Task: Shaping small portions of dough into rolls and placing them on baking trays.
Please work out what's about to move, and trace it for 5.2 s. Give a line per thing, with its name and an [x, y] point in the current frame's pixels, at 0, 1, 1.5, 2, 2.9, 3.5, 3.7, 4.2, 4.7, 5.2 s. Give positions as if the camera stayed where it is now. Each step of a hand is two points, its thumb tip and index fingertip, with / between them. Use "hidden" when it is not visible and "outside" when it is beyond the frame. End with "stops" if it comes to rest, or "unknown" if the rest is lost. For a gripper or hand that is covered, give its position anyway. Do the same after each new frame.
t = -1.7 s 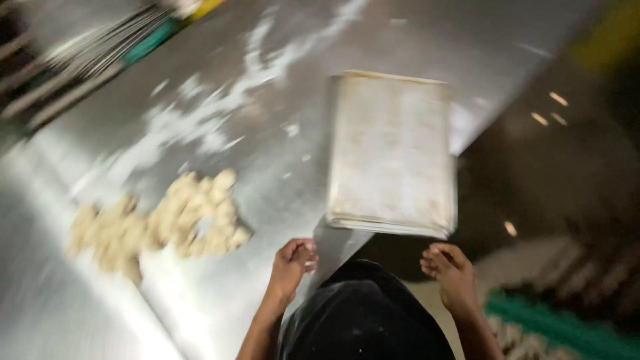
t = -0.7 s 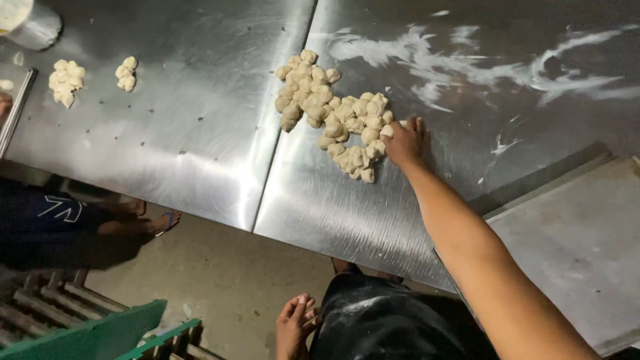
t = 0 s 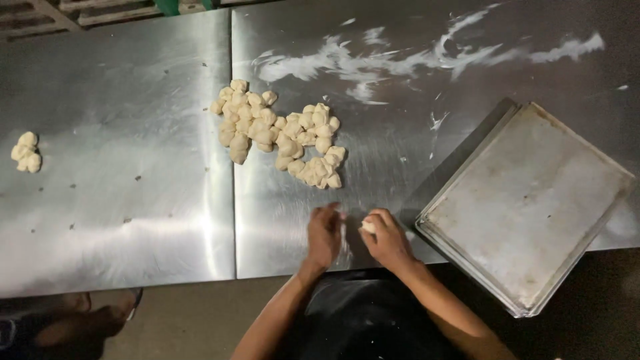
small dough ball: hidden hidden hidden hidden hidden hidden hidden [302, 248] [451, 206] [586, 161]
small dough ball: [368, 227] [333, 226] [363, 184] hidden hidden hidden hidden [351, 229] [464, 268] [533, 279]
left hand: [343, 216]/[340, 205] [301, 254]/[303, 242] [300, 213]/[300, 196] [269, 261]/[272, 247] [271, 253]/[271, 242] [298, 247]/[302, 230] [270, 229]/[267, 215] [296, 261]/[311, 242] [428, 213]/[432, 193] [551, 172]/[559, 158]
right hand: [362, 231]/[367, 221] [335, 234]/[334, 226] [364, 187]/[368, 180] [357, 246]/[360, 237] [363, 241]/[366, 233] [343, 224]/[343, 213] [377, 229]/[378, 218] [345, 235]/[349, 219] [455, 274]/[466, 263] [521, 287]/[530, 280]

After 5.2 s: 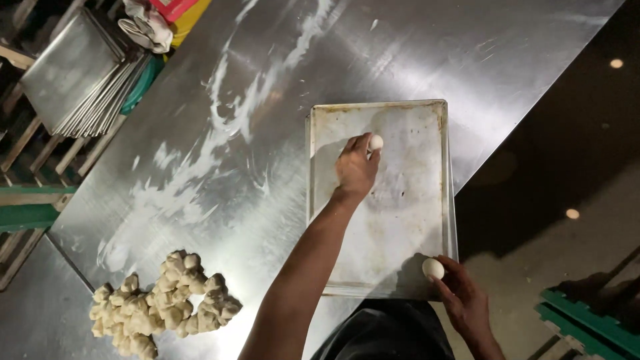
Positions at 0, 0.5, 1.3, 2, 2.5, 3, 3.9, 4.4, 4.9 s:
stack of metal baking trays: [380, 198] [380, 198] [387, 189] [405, 169] [391, 162] stops
small dough ball: [375, 143] [373, 129] stops
small dough ball: [433, 268] [393, 196] [370, 156] stops
small dough ball: hidden hidden hidden hidden hidden hidden [297, 329] [293, 317] [290, 305]
left hand: [377, 149]/[371, 134] [351, 176]/[332, 150] [338, 292]/[324, 273] [331, 253]/[335, 248] [289, 309]/[285, 302] outside outside [238, 351]/[232, 350] outside
right hand: [435, 277]/[441, 257] [395, 206]/[403, 186] [438, 190]/[460, 175] [465, 223]/[466, 229] [333, 250]/[334, 227] [191, 325]/[180, 321] [291, 329]/[291, 322] [238, 313]/[240, 309] [292, 307]/[290, 303]

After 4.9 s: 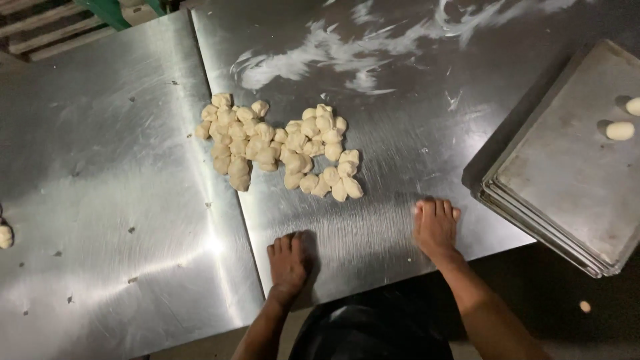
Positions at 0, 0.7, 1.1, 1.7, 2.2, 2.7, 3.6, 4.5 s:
small dough ball: [417, 210] [403, 183] [395, 168] hidden hidden hidden [603, 174] [586, 150]
small dough ball: hidden hidden hidden hidden hidden [324, 213] [432, 218] [559, 181]
left hand: [303, 253]/[300, 233] [300, 274]/[301, 256] [322, 207]/[323, 194] [292, 259]/[290, 245] [337, 247]/[336, 234] [324, 228]/[324, 208] [438, 225]/[437, 203] [562, 186]/[568, 173]
right hand: [417, 213]/[420, 209] [411, 226]/[410, 218] [397, 168]/[398, 159] [419, 211]/[419, 198] [379, 202]/[375, 191] [383, 177]/[391, 159] [592, 178]/[619, 166] [636, 114]/outside

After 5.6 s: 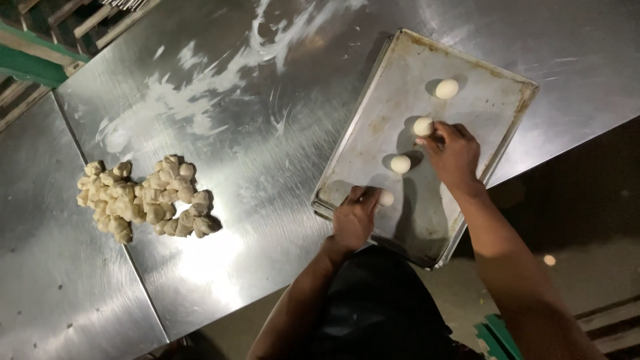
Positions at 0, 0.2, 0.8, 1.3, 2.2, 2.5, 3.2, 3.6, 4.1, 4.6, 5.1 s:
small dough ball: [400, 164] [406, 164] [388, 155] stops
small dough ball: [385, 198] [373, 192] stops
small dough ball: hidden hidden hidden [163, 215] [249, 258] [269, 268] [227, 272] [229, 221] hidden hidden hidden
left hand: [376, 205]/[379, 189] [363, 221]/[357, 200] [263, 291]/[256, 284] [189, 319]/[186, 312] [195, 263]/[188, 251] [172, 332]/[168, 316] [205, 302]/[202, 288] [176, 265]/[169, 252] [210, 288]/[203, 274] [171, 248]/[166, 236] [190, 304]/[187, 290]
right hand: [419, 140]/[436, 126] [407, 173]/[424, 159] [373, 158]/[383, 142] [175, 210]/[171, 195] [263, 249]/[267, 240] [281, 262]/[282, 255] [244, 268]/[240, 264] [245, 215]/[247, 208] [253, 244]/[247, 236] [237, 195]/[233, 188] [257, 250]/[250, 244]

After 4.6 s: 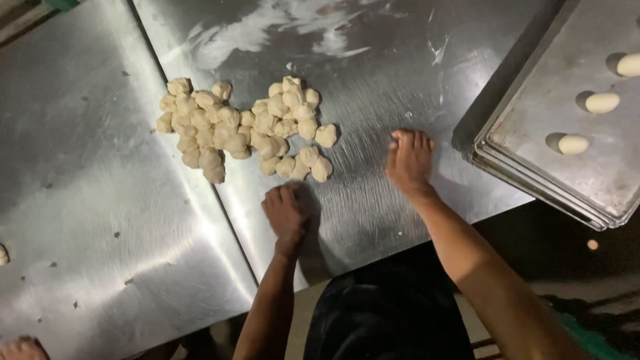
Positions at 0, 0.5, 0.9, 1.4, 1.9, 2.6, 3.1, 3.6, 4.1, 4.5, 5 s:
small dough ball: hidden hidden hidden hidden hidden [448, 180] [629, 9] outside outside stops
small dough ball: hidden hidden hidden hidden [374, 169] [604, 186] outside outside outside stops
small dough ball: [326, 135] [326, 135] [326, 135] [326, 135] [326, 135] [326, 135] [326, 135] [326, 135] [326, 135] [326, 135] [362, 154]
left hand: [299, 200]/[295, 186] [315, 264]/[314, 248] [295, 201]/[290, 185] [305, 254]/[303, 238] [338, 209]/[320, 188] [432, 190]/[427, 169] [587, 33]/[598, 8] [592, 20]/[607, 5] [461, 143]/[461, 125] [355, 209]/[346, 198] [317, 207]/[315, 192]
right hand: [395, 143]/[395, 133] [398, 207]/[398, 199] [388, 147]/[388, 131] [402, 199]/[400, 188] [361, 162]/[370, 140] [565, 192]/[576, 176] outside outside outside [408, 134]/[406, 119] [357, 163]/[360, 143]

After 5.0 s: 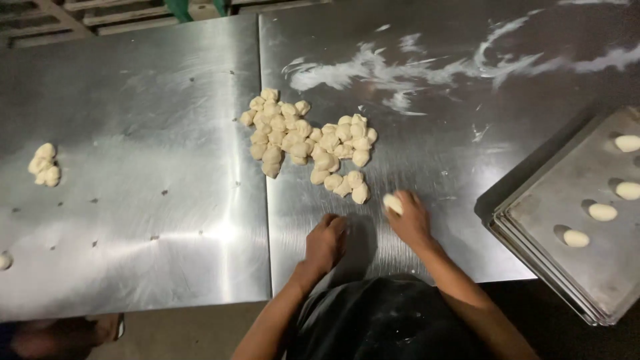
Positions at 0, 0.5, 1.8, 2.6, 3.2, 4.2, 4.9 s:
small dough ball: [393, 204] [466, 253] [428, 265] hidden hidden hidden hidden
left hand: [343, 233]/[347, 220] [423, 206]/[424, 199] [314, 278]/[318, 266] [329, 271]/[332, 254] [352, 226]/[354, 214] [358, 242]/[363, 228] [369, 247]/[373, 226]
right hand: [387, 209]/[395, 194] [461, 250]/[470, 243] [427, 266]/[431, 260] [391, 244]/[389, 235] [395, 196]/[396, 187] [390, 210]/[389, 200] [403, 208]/[414, 192]

